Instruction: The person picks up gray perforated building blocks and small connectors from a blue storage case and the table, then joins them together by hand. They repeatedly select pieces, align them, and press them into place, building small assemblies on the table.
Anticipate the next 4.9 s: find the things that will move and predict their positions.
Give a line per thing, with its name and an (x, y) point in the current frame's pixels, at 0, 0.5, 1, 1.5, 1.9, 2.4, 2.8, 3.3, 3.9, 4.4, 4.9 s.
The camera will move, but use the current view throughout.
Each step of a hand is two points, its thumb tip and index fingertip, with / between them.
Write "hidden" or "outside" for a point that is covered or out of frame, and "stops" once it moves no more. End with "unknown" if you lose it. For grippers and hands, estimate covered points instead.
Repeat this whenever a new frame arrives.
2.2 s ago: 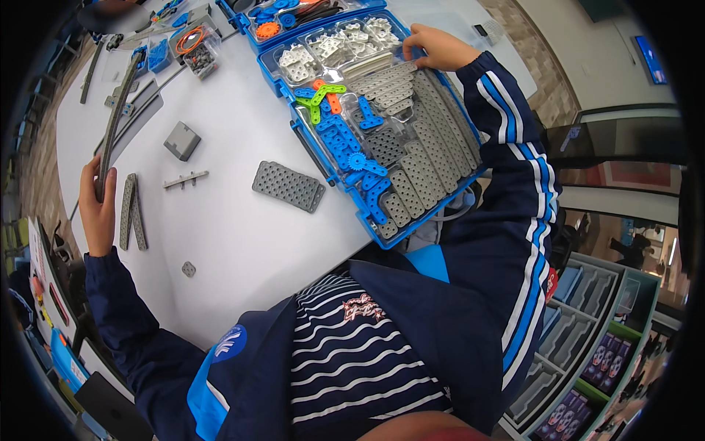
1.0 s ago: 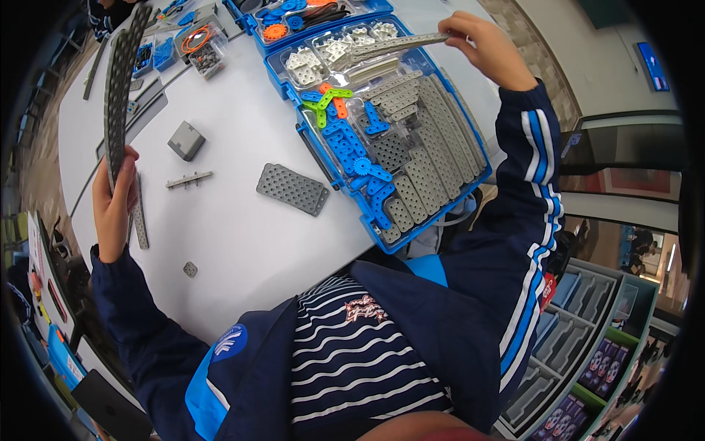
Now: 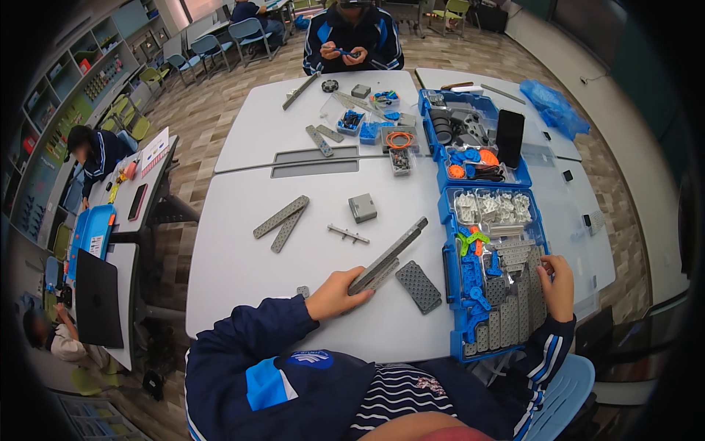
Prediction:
long gray perforated plate: (389, 255) (378, 250) (371, 246) (369, 244) (368, 243) (368, 242) (369, 244) (368, 243) (370, 245) (363, 236) (370, 238)
long gray perforated plate: (387, 259) (375, 256) (368, 251) (366, 250) (364, 248) (365, 248) (365, 249) (365, 249) (367, 250) (362, 239) (368, 241)
bunch of thin gray beams: hidden hidden (541, 260) (542, 266) (578, 251) (555, 274) (551, 272) (565, 268) (553, 266) (570, 274) (549, 262)
left hand: (372, 296)/(368, 284) (364, 287)/(363, 277) (365, 285)/(365, 272) (365, 285)/(364, 272) (363, 284)/(364, 274) (364, 284)/(364, 275) (364, 284)/(363, 275) (364, 285)/(363, 276) (364, 285)/(363, 277) (362, 277)/(362, 274) (366, 279)/(367, 271)
right hand: (540, 271)/(545, 261) (546, 271)/(549, 261) (541, 267)/(543, 266) (540, 268)/(544, 268) (578, 252)/(577, 250) (545, 273)/(555, 265) (550, 275)/(555, 268) (553, 268)/(558, 267) (539, 271)/(547, 272) (562, 268)/(568, 273) (543, 262)/(547, 249)

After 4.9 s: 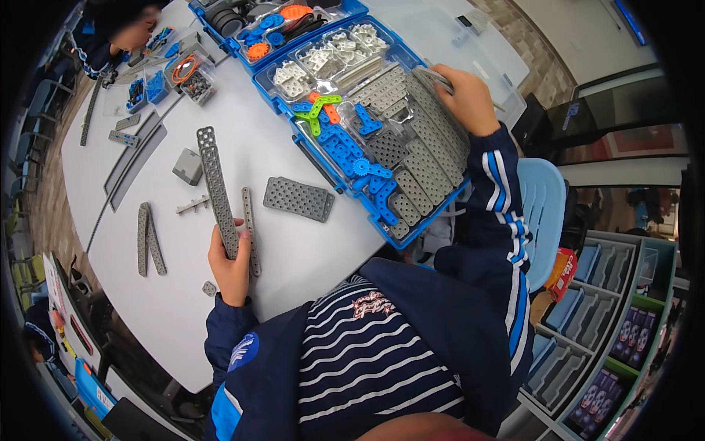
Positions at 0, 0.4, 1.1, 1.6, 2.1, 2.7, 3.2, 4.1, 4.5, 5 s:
long gray perforated plate: (216, 191) (217, 190) (223, 190) (225, 190) (224, 189) (225, 189) (226, 189) (234, 201) (243, 269) (243, 269)
long gray perforated plate: (217, 195) (219, 195) (224, 194) (226, 195) (226, 193) (226, 193) (227, 193) (239, 209) (257, 260) (257, 260)
bunch of thin gray beams: (439, 80) (427, 67) (439, 49) (449, 58) (484, 48) (455, 87) (454, 80) (465, 118) (451, 98) (458, 99)
stack of long gray plates: (443, 116) (443, 116) (448, 103) (449, 100) (465, 74) (438, 120) (443, 119) (435, 123) (435, 123) (442, 128)
left hand: (245, 231)/(240, 223) (245, 230)/(241, 222) (248, 231)/(243, 223) (248, 232)/(245, 223) (249, 231)/(244, 222) (249, 231)/(244, 222) (250, 232)/(245, 223) (244, 240)/(225, 220) (313, 155)/(322, 124) (424, 94)/(443, 80)
right hand: (432, 84)/(429, 68) (419, 76)/(410, 67) (425, 73)/(429, 62) (431, 80)/(443, 75) (461, 31)/(454, 32) (424, 92)/(432, 84) (429, 90)/(434, 76) (449, 112)/(460, 111) (443, 107)/(454, 107) (447, 107)/(456, 102)

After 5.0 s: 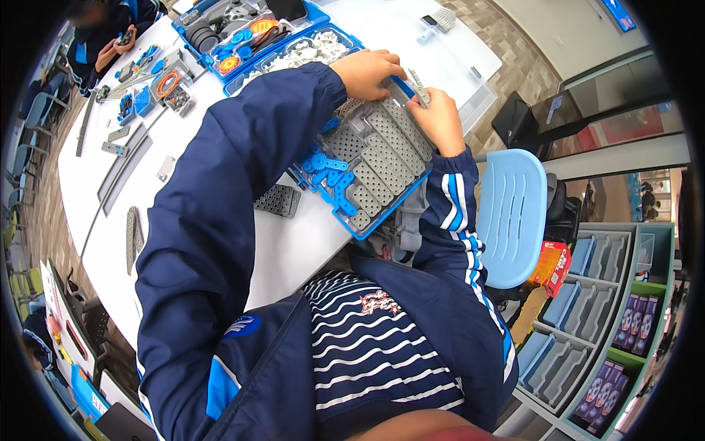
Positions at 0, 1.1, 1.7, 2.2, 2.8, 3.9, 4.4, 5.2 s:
long gray perforated plate: (211, 259) (211, 259) (211, 259) (211, 259) (195, 232) (221, 256) (210, 232) (210, 228)
long gray perforated plate: (223, 250) (223, 250) (223, 250) (223, 250) (206, 228) (218, 250) (413, 79) (434, 89)
bunch of thin gray beams: (421, 94) (432, 126) (436, 128) (482, 157) (292, 254) (257, 228) (433, 83) (448, 84)
left hand: (386, 92)/(404, 77) (375, 98)/(390, 90) (376, 94)/(390, 82) (225, 127)/(218, 114) (224, 249)/(203, 237) (242, 272)/(246, 248) (239, 266)/(242, 244) (237, 267)/(239, 244)
right hand: (410, 102)/(420, 98) (409, 132)/(426, 125) (411, 137)/(428, 129) (446, 147)/(440, 138) (272, 267)/(272, 254) (233, 248)/(248, 239) (407, 99)/(423, 92) (427, 101)/(441, 96)

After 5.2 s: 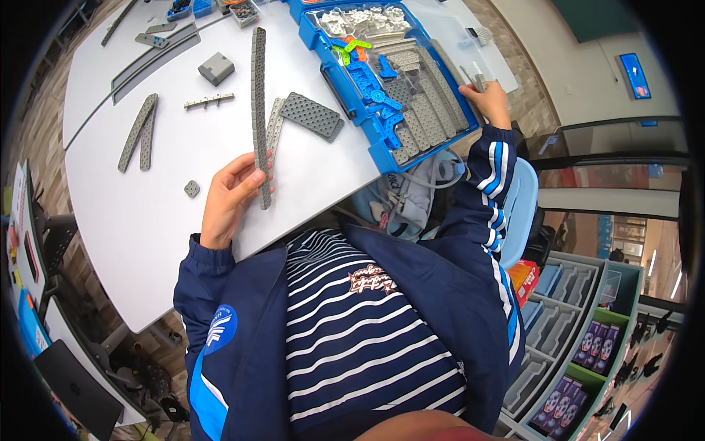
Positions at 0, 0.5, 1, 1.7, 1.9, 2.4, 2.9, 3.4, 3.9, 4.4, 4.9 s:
long gray perforated plate: (259, 116) (448, 48) (453, 74) (443, 77) (444, 78) (444, 92) stops
long gray perforated plate: (469, 82) (515, 130) (508, 150) (488, 139) (481, 131) (471, 121) (455, 82) (470, 131) (279, 122) (272, 121) (272, 123)
bunch of thin gray beams: (480, 82) (529, 149) (519, 186) (504, 172) (500, 163) (493, 156) (473, 97) (478, 132) (294, 134) (252, 93) (249, 99)
left hand: (263, 173)/(267, 154) (401, 8)/(403, 10) (427, 36)/(423, 37) (411, 33)/(421, 35) (397, 27)/(414, 31) (396, 35)/(411, 38) (395, 19)/(407, 20) (304, 98)/(294, 81) (244, 184)/(227, 173) (117, 80)/(107, 83) (115, 42)/(107, 46)
right hand: (460, 89)/(471, 90) (515, 133)/(515, 132) (507, 167)/(507, 165) (490, 154)/(490, 152) (484, 148)/(485, 145) (477, 138)/(478, 136) (456, 94)/(465, 92) (444, 124)/(445, 118) (287, 137)/(300, 127) (250, 102)/(257, 80) (251, 110)/(250, 87)

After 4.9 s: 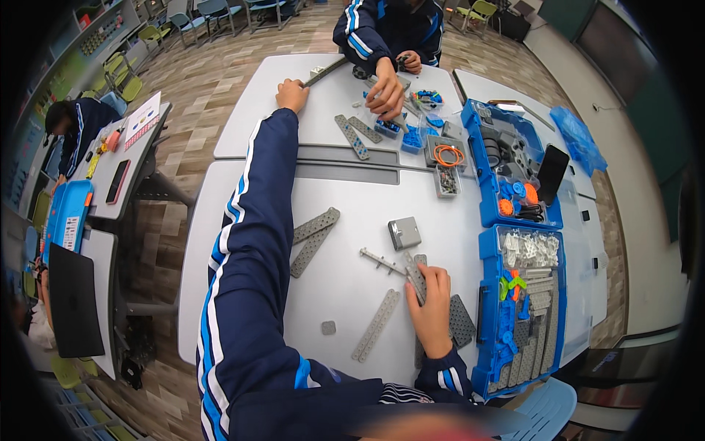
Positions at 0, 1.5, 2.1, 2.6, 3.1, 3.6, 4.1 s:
long gray perforated plate: (421, 309) (409, 399) stops
bunch of thin gray beams: (418, 282) (417, 413) stops
long gray plate with connectors: (322, 74) (358, 314) (359, 319) (338, 341) (332, 353) (411, 314) (458, 293)
white and gray corner connector piece: hidden hidden (349, 319) hidden hidden hidden (346, 255)
small white connector: hidden hidden hidden (350, 414) (348, 425) (381, 385) (387, 348)
left hand: (309, 89)/(300, 86) (333, 274)/(352, 296) (332, 260)/(345, 288) (302, 254)/(337, 278) (298, 272)/(330, 288) (348, 233)/(344, 242) (396, 342)/(381, 322)
right hand: (411, 287)/(421, 267) (353, 324)/(363, 299) (348, 319)/(346, 305) (331, 334)/(330, 352) (330, 346)/(330, 365) (431, 296)/(406, 321) (468, 294)/(440, 300)

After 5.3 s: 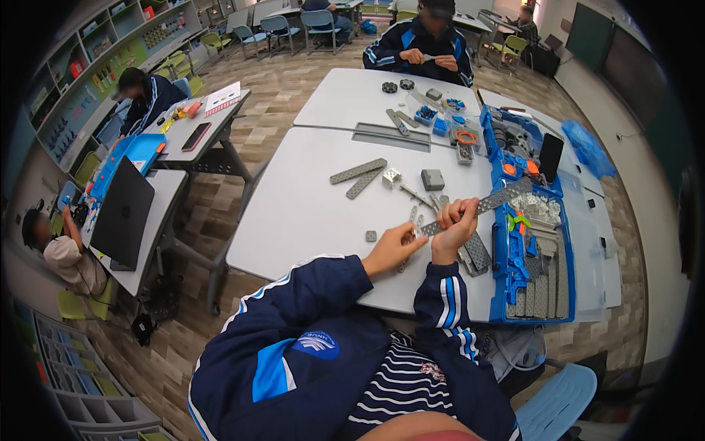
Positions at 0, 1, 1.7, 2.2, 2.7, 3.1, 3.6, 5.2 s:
long gray plate with connectors: (474, 209) (511, 217) (507, 235) (496, 228) (493, 224) (498, 227) (505, 244) (364, 225)
small white connector: (416, 233) (378, 201) stops
left hand: (424, 236)/(416, 242) (387, 197)/(374, 209) (421, 220)/(424, 214) (435, 249)/(429, 247) (431, 247)/(423, 249) (444, 262)/(447, 271) (444, 269)/(435, 275) (351, 162)/(367, 167)
right hand: (479, 200)/(461, 214) (499, 197)/(480, 222) (512, 217)/(493, 233) (493, 219)/(471, 234) (484, 214)/(467, 235) (504, 233)/(482, 221) (509, 246)/(487, 236) (380, 205)/(383, 206)

